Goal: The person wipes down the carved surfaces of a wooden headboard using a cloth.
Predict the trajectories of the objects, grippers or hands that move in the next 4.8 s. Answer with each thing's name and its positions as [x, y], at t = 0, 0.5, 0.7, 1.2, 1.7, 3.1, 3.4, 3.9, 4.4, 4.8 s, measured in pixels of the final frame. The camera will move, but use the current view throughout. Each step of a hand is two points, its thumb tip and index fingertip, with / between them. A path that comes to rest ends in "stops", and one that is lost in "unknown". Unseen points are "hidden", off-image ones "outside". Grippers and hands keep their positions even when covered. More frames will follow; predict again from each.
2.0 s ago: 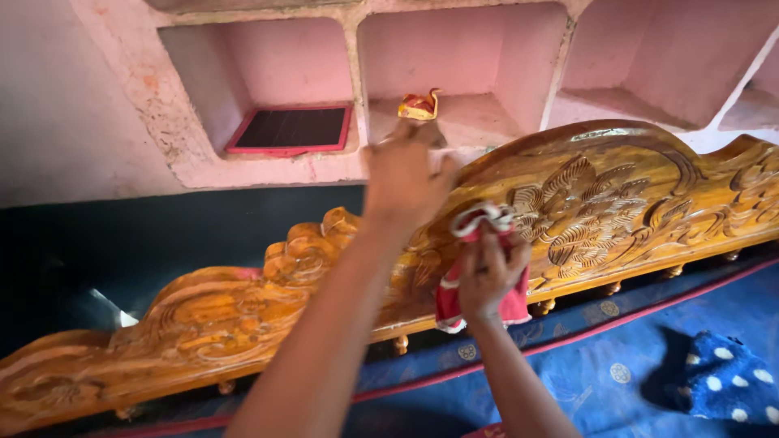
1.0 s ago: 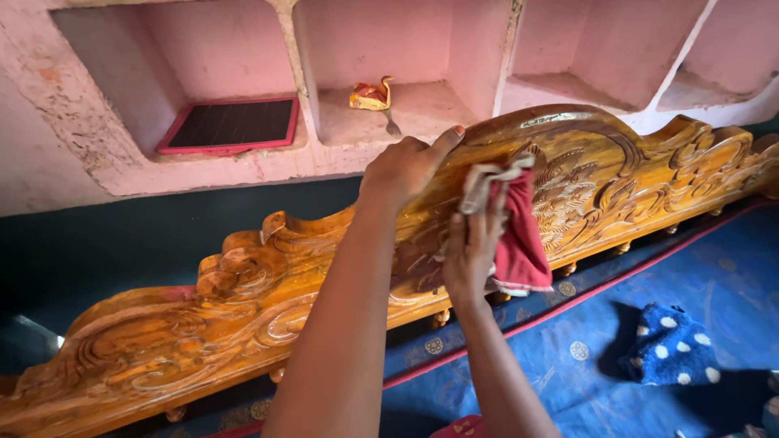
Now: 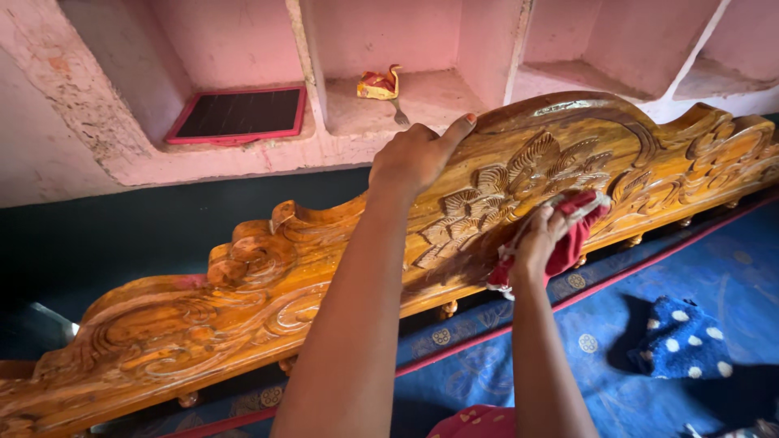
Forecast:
red cloth with white trim: [562, 236] [503, 151] [524, 146] [560, 178] [572, 164] [631, 172] [624, 179] [584, 221] [567, 234] [566, 237]
left hand: [471, 119]/[434, 164] [426, 127]/[418, 121] [425, 113]/[427, 135] [440, 108]/[427, 142] [439, 111]/[427, 138] [439, 132]/[442, 117] [446, 118]/[428, 143] [438, 140]/[442, 126] [446, 127]/[424, 149] [446, 124]/[421, 148]
right hand: [547, 210]/[555, 201] [451, 171]/[440, 132] [500, 125]/[518, 109] [554, 176]/[568, 152] [551, 177]/[545, 152] [593, 195]/[605, 134] [599, 193]/[611, 153] [569, 193]/[591, 179] [554, 224]/[585, 191] [545, 227]/[588, 193]

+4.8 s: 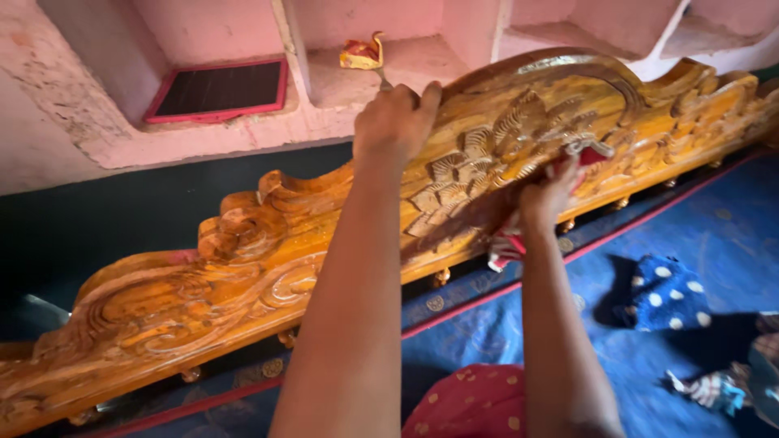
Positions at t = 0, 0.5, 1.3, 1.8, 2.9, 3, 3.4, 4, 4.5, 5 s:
red cloth with white trim: [554, 197] [551, 185] [557, 169] [571, 158] [550, 204] [549, 210] [536, 211] [524, 232] [519, 250] [503, 257]
left hand: [432, 84]/[408, 112] [433, 85]/[407, 116] [430, 87]/[405, 119] [431, 90]/[403, 116] [433, 99]/[421, 101] [432, 90]/[403, 117] [430, 87]/[405, 118] [434, 85]/[404, 116] stops
right hand: [534, 189]/[575, 153] [508, 182]/[540, 133] [517, 177]/[546, 120] [561, 169]/[575, 119] [571, 175]/[585, 151] [568, 181]/[581, 158] [538, 206]/[565, 177] [534, 209]/[556, 192] [535, 216]/[546, 208] [512, 224]/[521, 220]

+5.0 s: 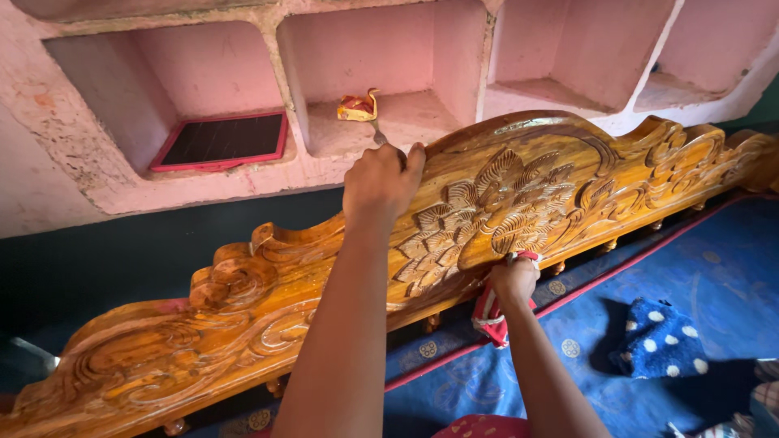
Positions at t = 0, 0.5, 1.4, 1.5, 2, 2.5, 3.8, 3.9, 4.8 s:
red cloth with white trim: [497, 302] [489, 315] [486, 317] [477, 325] [482, 324] [485, 324] [451, 327] [451, 327] [454, 342]
right hand: [504, 268]/[513, 265] [490, 277]/[497, 280] [497, 282]/[511, 263] [480, 294]/[488, 281] [482, 288]/[495, 276] [490, 292]/[501, 281] [460, 286]/[460, 282] [462, 290]/[464, 285] [467, 296]/[476, 285]

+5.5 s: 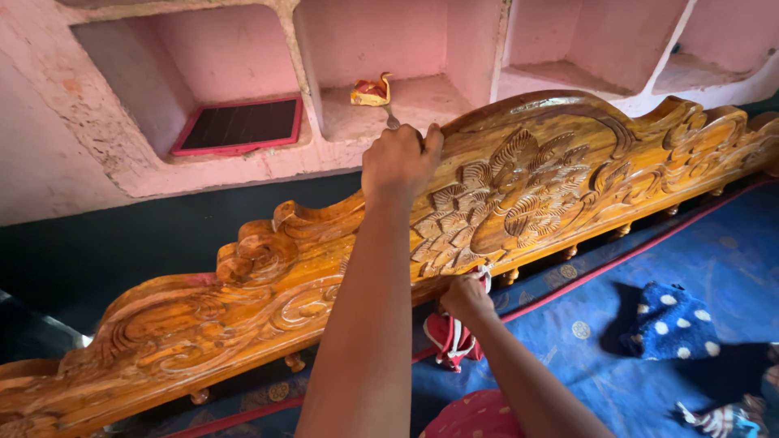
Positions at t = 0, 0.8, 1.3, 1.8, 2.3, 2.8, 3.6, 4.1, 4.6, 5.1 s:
red cloth with white trim: [453, 326] [450, 325] [454, 332] [450, 327] [446, 318] [443, 313] [448, 311] [457, 285] [488, 253] [477, 265]
right hand: [445, 301]/[459, 291] [453, 303]/[458, 290] [406, 304]/[465, 278] [441, 299]/[482, 273] [450, 279]/[461, 267] [449, 279]/[481, 255] [450, 279]/[455, 268] [461, 260]/[493, 212] [485, 242]/[508, 195] [471, 257]/[488, 204]

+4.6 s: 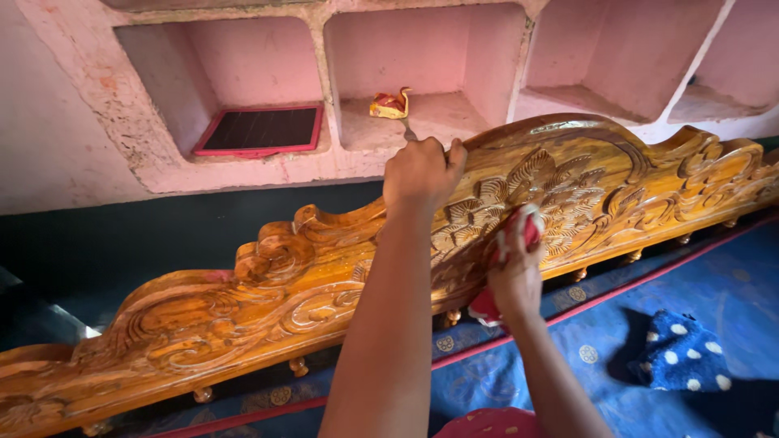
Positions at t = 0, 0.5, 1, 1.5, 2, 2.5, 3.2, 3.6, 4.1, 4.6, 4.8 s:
red cloth with white trim: [502, 268] [490, 278] [486, 268] [495, 249] [490, 265] [512, 263] [499, 283] [501, 293] [490, 310] stops
right hand: [498, 256]/[524, 211] [484, 270]/[504, 219] [478, 273]/[497, 215] [492, 247]/[522, 187] [499, 246]/[530, 194] [521, 250]/[545, 202] [507, 268]/[538, 221] [519, 268]/[551, 232] [505, 276]/[528, 265] [504, 276]/[512, 271] [500, 277]/[512, 271]

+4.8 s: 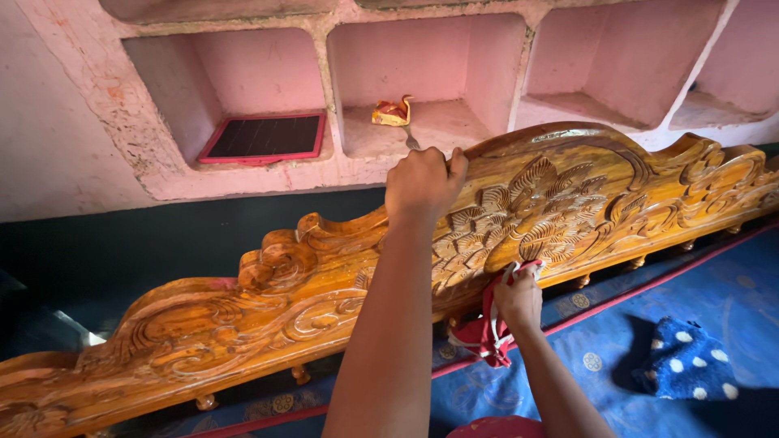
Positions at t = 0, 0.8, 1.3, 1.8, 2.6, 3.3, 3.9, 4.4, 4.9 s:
right hand: [504, 285]/[516, 280] [514, 288]/[524, 275] [512, 288]/[530, 283] [499, 291]/[509, 290] [499, 300]/[500, 288] [500, 302]/[510, 286] [517, 288]/[532, 276] [511, 297]/[529, 280] [525, 287]/[520, 281]

